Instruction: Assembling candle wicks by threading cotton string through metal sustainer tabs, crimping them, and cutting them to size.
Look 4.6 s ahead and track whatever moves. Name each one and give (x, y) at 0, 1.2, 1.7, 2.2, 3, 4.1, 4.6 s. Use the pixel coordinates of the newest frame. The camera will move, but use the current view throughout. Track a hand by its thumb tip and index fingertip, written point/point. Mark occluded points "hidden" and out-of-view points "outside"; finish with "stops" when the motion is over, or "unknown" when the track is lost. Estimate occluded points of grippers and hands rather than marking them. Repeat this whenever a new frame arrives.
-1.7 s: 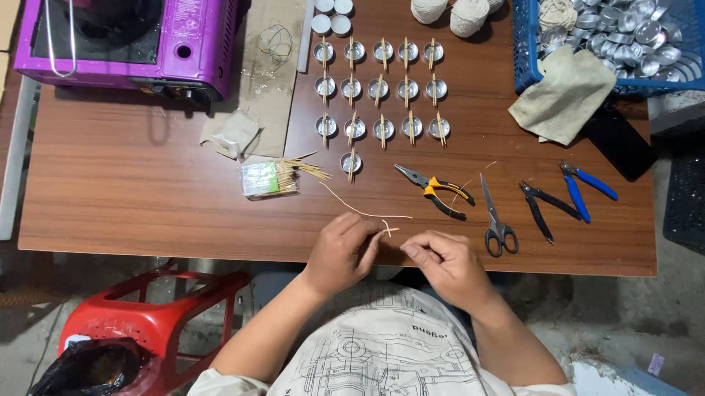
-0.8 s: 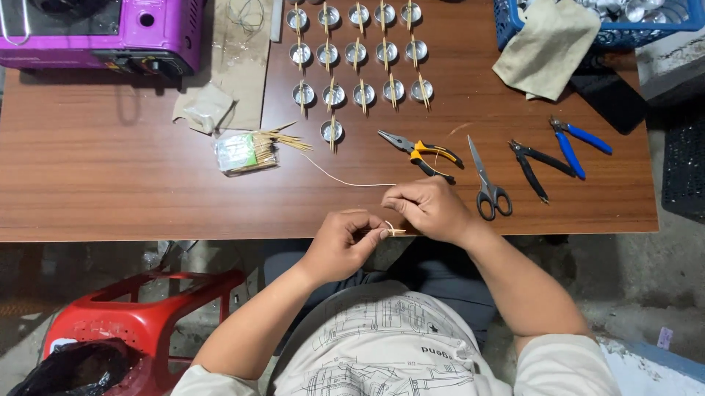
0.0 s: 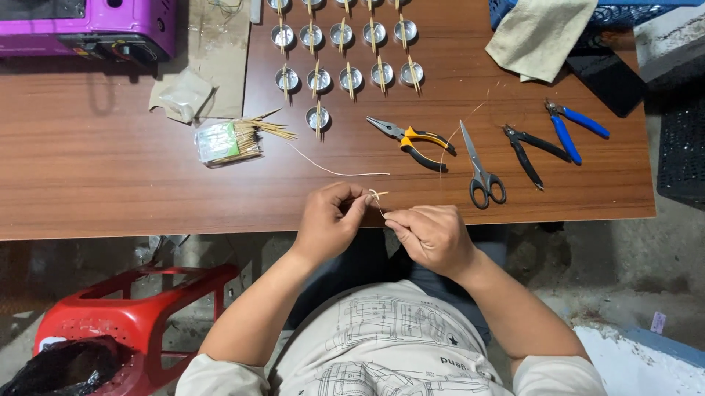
toothpick pair with short wick: (377, 195) (366, 183) (362, 182) (360, 180) (353, 180) stops
black-handled scissors: (480, 174) (480, 174) (474, 170) (477, 187) (368, 259) (364, 245) (365, 246)
thin copper wire: (449, 141) (383, 202) (455, 123) stops
left hand: (369, 194)/(373, 199) (359, 184)/(362, 187) (358, 186)/(361, 185) (352, 184)/(355, 183) (348, 187)/(348, 179) (349, 188)/(350, 186) (347, 190)/(349, 187)
right hand: (389, 219)/(384, 221) (393, 196)/(384, 194) (478, 191)/(480, 165) (481, 215)/(488, 185) (361, 289)/(352, 265) (368, 269)/(358, 258) (369, 266)/(359, 257)

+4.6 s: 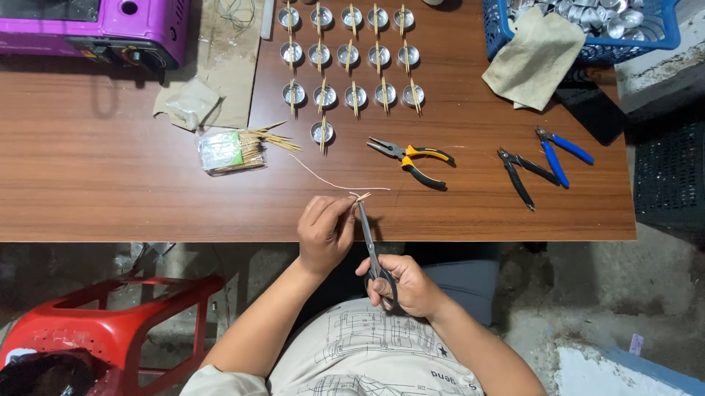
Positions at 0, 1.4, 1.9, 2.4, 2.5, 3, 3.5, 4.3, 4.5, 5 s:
toothpick pair with short wick: (360, 197) (347, 193) (347, 190) (352, 187) (353, 187) (357, 188) (356, 198) stops
black-handled scissors: (373, 260) (475, 201) (469, 196) stops
left hand: (352, 203)/(355, 201) (338, 197)/(342, 196) (342, 194)/(344, 190) (345, 190)/(348, 186) (348, 191)/(351, 186) (351, 194)/(354, 189) (348, 200)/(350, 199) stops
right hand: (369, 281)/(359, 271) (483, 219)/(480, 199) (445, 207)/(440, 196) (349, 200)/(348, 188) (352, 198)/(351, 189) (358, 200)/(356, 196) (355, 204)/(356, 187) (354, 203)/(353, 199) (354, 206)/(354, 196) (357, 203)/(357, 195)

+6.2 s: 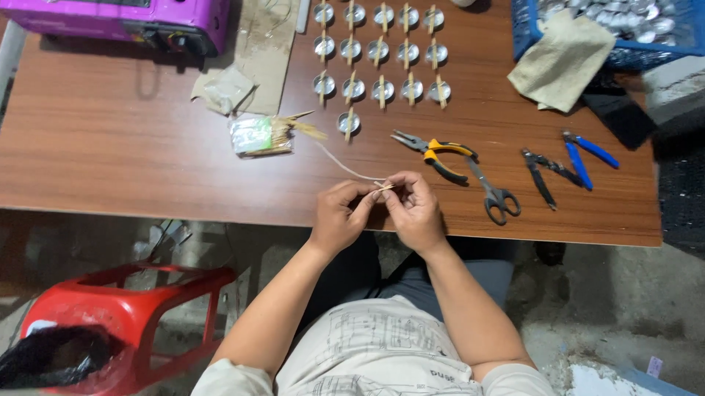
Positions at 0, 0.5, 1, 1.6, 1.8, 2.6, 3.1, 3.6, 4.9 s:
toothpick pair with short wick: (382, 188) (374, 180) (382, 182) (382, 184) (381, 181) (376, 188) (372, 183) (378, 170) (382, 126)
aluminum tealight cup: hidden hidden outside outside outside (381, 127) stops
left hand: (378, 190)/(383, 186) (367, 180)/(372, 182) (375, 177)/(378, 186) (376, 177)/(378, 183) (374, 173)/(377, 180) (366, 182)/(369, 184) (363, 182)/(365, 181) (374, 170)/(380, 168) (367, 192)/(368, 190)
right hand: (383, 192)/(387, 178) (425, 179)/(429, 172) outside outside outside (382, 142)/(385, 124) (430, 148)/(431, 138) (371, 184)/(371, 179) (380, 156)/(379, 158)

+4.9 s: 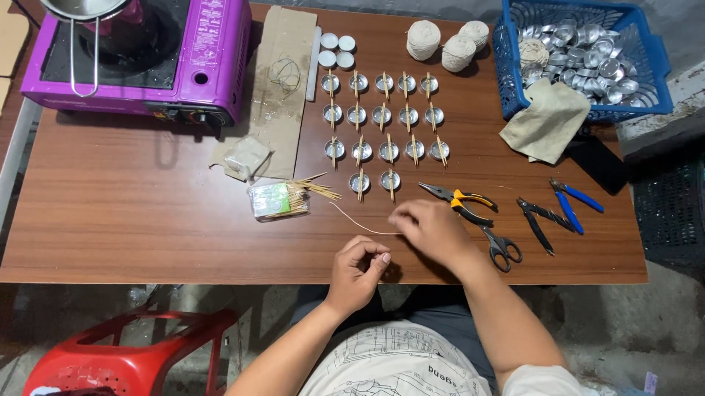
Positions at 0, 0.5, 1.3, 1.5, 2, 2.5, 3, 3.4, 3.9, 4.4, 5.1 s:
length of white cotton string: (366, 229) (385, 235) (382, 232) (384, 233) (385, 235) (389, 238) (379, 264) stops
thin copper wire: (502, 187) (502, 187) (502, 187) (514, 189) (509, 238) (563, 255) (582, 262) (580, 326) (585, 301) (510, 303) (466, 305)
left hand: (386, 252)/(386, 250) (385, 245)/(389, 234) (389, 250)/(391, 246) (388, 250)/(392, 247) (390, 252)/(392, 249) (395, 252)/(393, 241) (430, 297)/(415, 248) (449, 359)/(500, 339) (404, 283)/(414, 292) (417, 297)/(410, 292) (371, 268)/(384, 277)
right hand: (394, 217)/(392, 216) (400, 237)/(408, 243) (450, 252)/(445, 239) (459, 247)/(457, 244) (515, 253)/(516, 253) (574, 254)/(578, 253) outside outside (663, 369)/(635, 353) (615, 348)/(592, 332) (590, 285)/(566, 284)

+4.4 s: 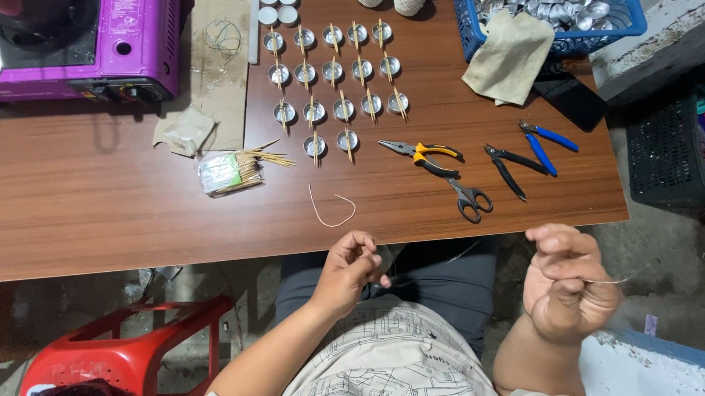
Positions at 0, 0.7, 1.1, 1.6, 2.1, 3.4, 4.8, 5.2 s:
thin copper wire: (465, 251) (424, 258) (416, 257) (438, 254) (362, 275) (306, 217) (268, 216) (269, 217)
left hand: (379, 257)/(370, 253) (325, 232)/(339, 240) (296, 225)/(305, 247) (408, 301)/(407, 289) (329, 220)/(351, 188) (240, 204)/(244, 210) (378, 306)/(370, 299) (376, 302)/(376, 293)
right hand: (568, 282)/(548, 269) (550, 224)/(526, 225) (551, 200)/(532, 206) (560, 176)/(537, 181) (416, 276)/(416, 301) (366, 214)/(359, 214) stops

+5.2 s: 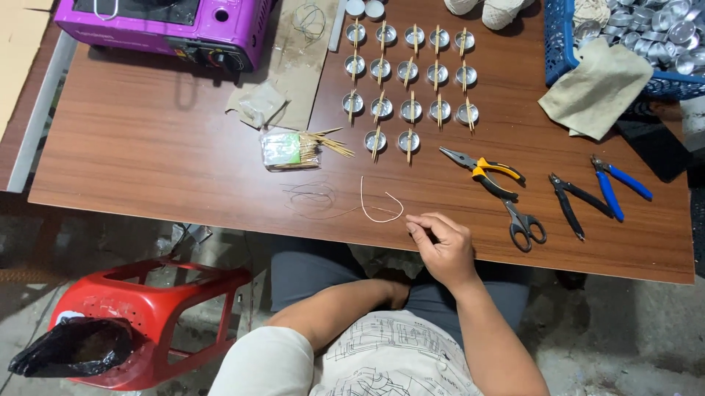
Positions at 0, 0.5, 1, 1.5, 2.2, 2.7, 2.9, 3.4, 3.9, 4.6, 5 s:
thin copper wire: (319, 201) (321, 202) (321, 199) (321, 197) (321, 201) (317, 199) (345, 205) (323, 193) (320, 192) (320, 192) (377, 205)
plastic pack of toothpicks: (290, 151) (290, 151) (290, 151) (290, 151) (290, 151) (290, 151) (291, 151) (296, 151) (300, 151) (284, 113) (284, 113)
pair of loose toothpicks: hidden hidden hidden hidden hidden hidden hidden hidden hidden (314, 89) (350, 137)
left hand: (393, 310)/(394, 301) (405, 304)/(404, 297) (385, 294)/(384, 288) (376, 301)/(373, 295) (402, 303)/(397, 296) (385, 307)/(397, 315) (318, 149)/(326, 139) (304, 137)/(313, 140) (307, 146)/(321, 135) (313, 95)/(315, 94) (353, 150)/(357, 146)

